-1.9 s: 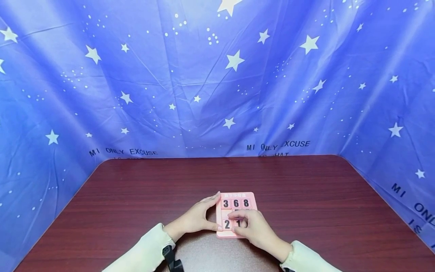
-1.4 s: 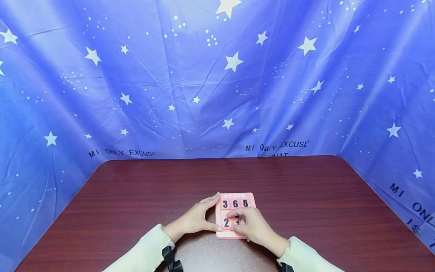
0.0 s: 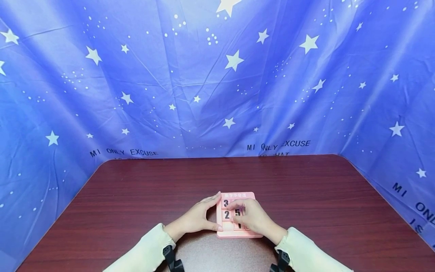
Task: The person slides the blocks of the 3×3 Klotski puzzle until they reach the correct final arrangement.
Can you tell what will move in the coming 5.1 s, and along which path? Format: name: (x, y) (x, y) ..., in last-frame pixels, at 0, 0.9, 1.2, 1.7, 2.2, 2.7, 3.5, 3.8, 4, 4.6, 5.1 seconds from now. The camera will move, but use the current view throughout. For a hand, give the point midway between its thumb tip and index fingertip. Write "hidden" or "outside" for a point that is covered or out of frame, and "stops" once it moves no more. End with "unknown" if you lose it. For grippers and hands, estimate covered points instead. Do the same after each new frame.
right hand: (233, 216) (233, 215) (233, 215) (234, 215) (242, 223) (246, 225) stops

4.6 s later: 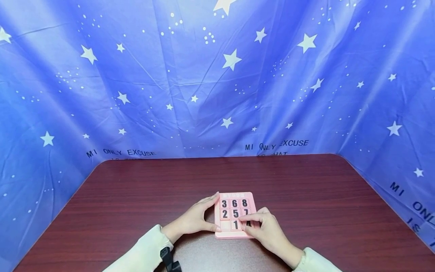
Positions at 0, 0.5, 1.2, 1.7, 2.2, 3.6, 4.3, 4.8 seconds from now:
pink number 1 tile: (236, 225) (236, 225) (234, 225) (231, 225) (227, 226) stops
pink number 4 tile: (248, 224) (248, 224) (248, 224) (248, 224) (248, 224) (248, 225) (243, 225) (239, 225)
right hand: (244, 226) (243, 227) (242, 227) (240, 227) (235, 227) (257, 224) (252, 225) (248, 225)

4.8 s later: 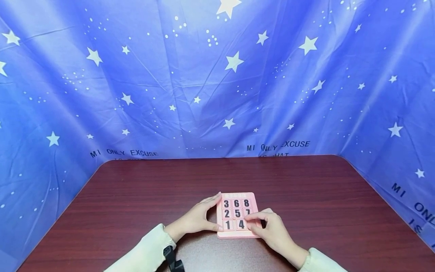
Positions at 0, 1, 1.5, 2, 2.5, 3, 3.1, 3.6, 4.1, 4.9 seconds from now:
pink number 7 tile: (248, 212) (248, 213) (248, 213) (248, 214) (248, 214) (249, 218) (249, 219) (250, 223) stops
right hand: (249, 225) (255, 214) (257, 213) (257, 214) (257, 215) (257, 217) (257, 218) (257, 221) (257, 220) (255, 207)

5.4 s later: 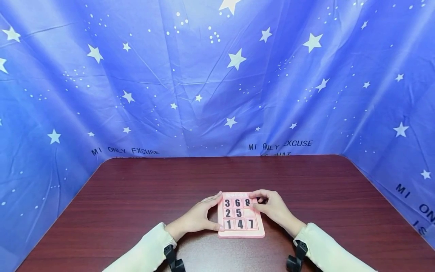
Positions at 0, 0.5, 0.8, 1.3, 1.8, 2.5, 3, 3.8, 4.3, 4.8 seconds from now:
pink number 8 tile: (247, 203) (248, 206) (249, 209) (250, 213) stops
pink number 6 tile: (237, 203) (237, 203) (237, 203) (237, 203) (237, 203) (237, 203) (238, 203) (239, 203) (242, 203) (248, 203)
right hand: (254, 202) (255, 205) (255, 208) (257, 212) (254, 207) (242, 203) (239, 203) (240, 203) (244, 203) (249, 203)

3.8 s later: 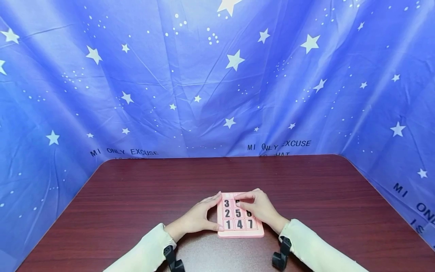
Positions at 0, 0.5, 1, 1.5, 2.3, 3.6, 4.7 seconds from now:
pink number 6 tile: (238, 203) (242, 203) (247, 203) (247, 203) hidden hidden hidden
right hand: (239, 203) (243, 203) (248, 203) (248, 201) (239, 197) (232, 204) (233, 204)

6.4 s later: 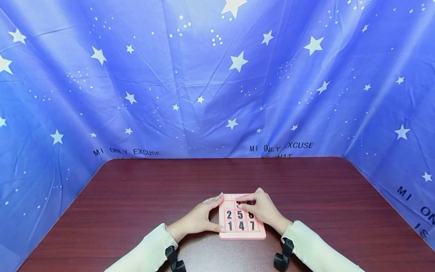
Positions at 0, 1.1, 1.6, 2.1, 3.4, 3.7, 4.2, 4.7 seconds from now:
pink number 2 tile: (229, 215) (230, 215) (229, 214) (229, 212) (229, 205) stops
right hand: (241, 205) (235, 215) (234, 216) (235, 213) (233, 205) (234, 205) (237, 215) (236, 226)

